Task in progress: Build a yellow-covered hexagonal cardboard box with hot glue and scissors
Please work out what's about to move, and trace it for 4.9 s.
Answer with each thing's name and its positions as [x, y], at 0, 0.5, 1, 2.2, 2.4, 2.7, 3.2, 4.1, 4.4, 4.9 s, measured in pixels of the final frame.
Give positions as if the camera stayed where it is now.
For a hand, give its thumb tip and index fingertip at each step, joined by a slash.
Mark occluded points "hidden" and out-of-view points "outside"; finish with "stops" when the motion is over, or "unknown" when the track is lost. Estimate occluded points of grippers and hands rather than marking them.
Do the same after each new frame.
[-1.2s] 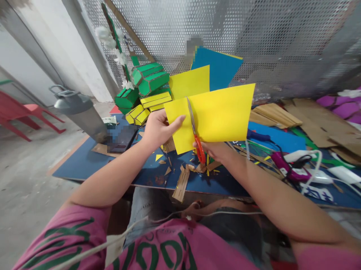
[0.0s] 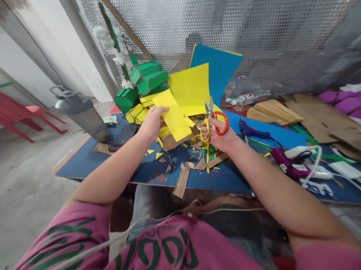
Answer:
orange-handled scissors: [212, 120] [212, 117] [217, 114] [204, 119] [202, 121] stops
small yellow paper rectangle: [173, 115] [183, 117] [190, 131] [179, 136] stops
partly yellow-covered hexagonal cardboard box: [171, 139] [171, 139] [170, 136] [167, 134] [167, 134] [169, 132] [174, 129] stops
left hand: [168, 108]/[169, 106] [183, 117]/[183, 111] [166, 136]/[179, 123] [165, 143]/[181, 126] [166, 143]/[181, 126] [168, 143]/[182, 126] [183, 131]/[187, 121] [184, 133]/[185, 117] [179, 136]/[182, 121] [173, 139]/[182, 123]
right hand: [207, 116]/[205, 124] [194, 131]/[201, 125] [204, 131]/[206, 122] [192, 132]/[198, 124] [191, 133]/[198, 124] stops

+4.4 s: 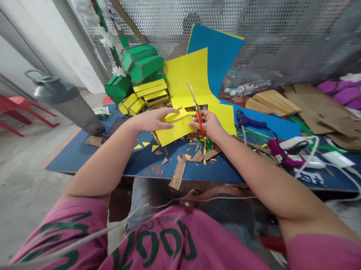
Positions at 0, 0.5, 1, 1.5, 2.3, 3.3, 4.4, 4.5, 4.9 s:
orange-handled scissors: [198, 112] [198, 112] [197, 111] [198, 112] [198, 112] [209, 106] [211, 105] stops
small yellow paper rectangle: [175, 130] [176, 130] [176, 129] [176, 129] [175, 130] [171, 108] [196, 113] stops
partly yellow-covered hexagonal cardboard box: [172, 119] [170, 119] [169, 119] [169, 119] [172, 119] [173, 120] [181, 106] stops
left hand: [176, 127]/[179, 111] [169, 130]/[178, 113] [165, 132]/[179, 115] [165, 132]/[179, 116] [175, 127]/[177, 110] [168, 106]/[174, 101] [189, 116]/[175, 93] stops
right hand: [187, 126]/[195, 117] [187, 125]/[195, 117] [187, 126]/[195, 117] [187, 126]/[195, 118] [186, 125]/[195, 118] [201, 105]/[201, 112] [194, 114]/[203, 111] stops

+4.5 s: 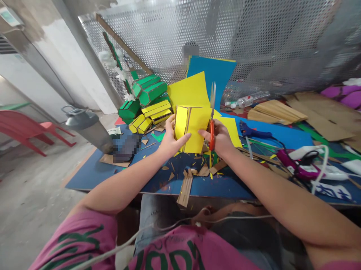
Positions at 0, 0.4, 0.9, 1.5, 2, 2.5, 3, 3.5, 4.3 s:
orange-handled scissors: [212, 122] [212, 121] [212, 122] [212, 122] [211, 122] [214, 122] [209, 125] [208, 125] [196, 139]
small yellow paper rectangle: [197, 130] [198, 130] [198, 131] [198, 130] [198, 130] [181, 116] [185, 118] [177, 113] [161, 103]
partly yellow-covered hexagonal cardboard box: [183, 125] [183, 125] [182, 126] [183, 127] [182, 127] [169, 120] [172, 119] [164, 116] [144, 112]
left hand: [191, 134]/[177, 114] [192, 134]/[177, 114] [192, 134]/[177, 117] [193, 136]/[178, 115] [194, 136]/[179, 115] [175, 117]/[168, 114] [182, 123]/[162, 110] [173, 116]/[162, 112] [158, 109]/[142, 106]
right hand: [196, 131]/[205, 127] [196, 132]/[205, 126] [197, 133]/[205, 126] [197, 133]/[206, 127] [196, 131]/[207, 128] [199, 128]/[204, 129] [193, 135]/[202, 131] [196, 131]/[202, 134] [186, 145]/[193, 145]

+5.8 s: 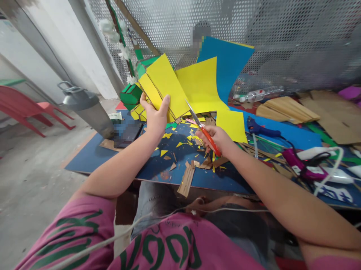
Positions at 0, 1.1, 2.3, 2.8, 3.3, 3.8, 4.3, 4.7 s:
small yellow paper rectangle: [169, 86] [180, 107] [174, 79] [176, 82] [175, 82] [170, 85] [173, 89] [173, 87]
partly yellow-covered hexagonal cardboard box: [152, 92] [195, 106] stops
left hand: [166, 91]/[146, 85] [181, 108]/[175, 111] [182, 102]/[175, 107] [182, 103]/[176, 109] [182, 101]/[176, 109] [177, 97]/[173, 106] stops

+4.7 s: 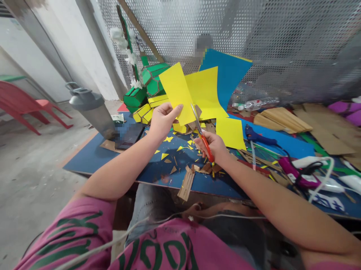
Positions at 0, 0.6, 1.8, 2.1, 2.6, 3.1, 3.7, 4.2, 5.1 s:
small yellow paper rectangle: [178, 94] [182, 98] [183, 105] [182, 103] [184, 106] [184, 106] [184, 106] [182, 108] [188, 117]
left hand: [183, 105]/[179, 111] [188, 108]/[183, 115] [187, 107]/[184, 111] [187, 106]/[184, 110] [190, 108]/[186, 111] [190, 109]/[186, 113] [191, 108]/[187, 112] [183, 104]/[182, 108] [193, 111]/[188, 117]

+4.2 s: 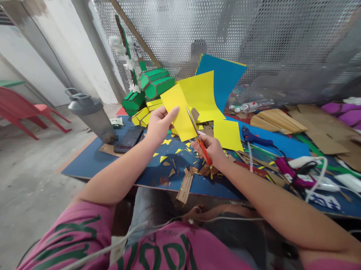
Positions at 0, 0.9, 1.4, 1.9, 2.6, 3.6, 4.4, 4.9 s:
orange-handled scissors: [199, 139] [200, 140] [202, 138] [202, 138] [201, 139] [201, 140] [212, 128] [230, 120]
small yellow paper rectangle: [179, 112] [184, 120] [189, 124] [189, 124] [188, 124] [190, 132] [189, 122] [206, 117]
partly yellow-covered hexagonal cardboard box: [195, 116] [195, 116] [195, 116] [195, 116] [195, 116] [195, 116] [195, 116] [187, 123]
left hand: [180, 107]/[179, 112] [189, 114]/[185, 120] [194, 118]/[186, 126] [195, 118]/[187, 126] [193, 117]/[187, 125] [193, 119]/[189, 127] [186, 116]/[185, 120] [189, 134]/[184, 118]
right hand: [187, 145]/[197, 148] [189, 147]/[197, 146] [190, 148]/[192, 141] [190, 149]/[191, 140] [190, 148]/[191, 143] [189, 145]/[193, 144] [200, 136]/[205, 133] [217, 127]/[221, 123]

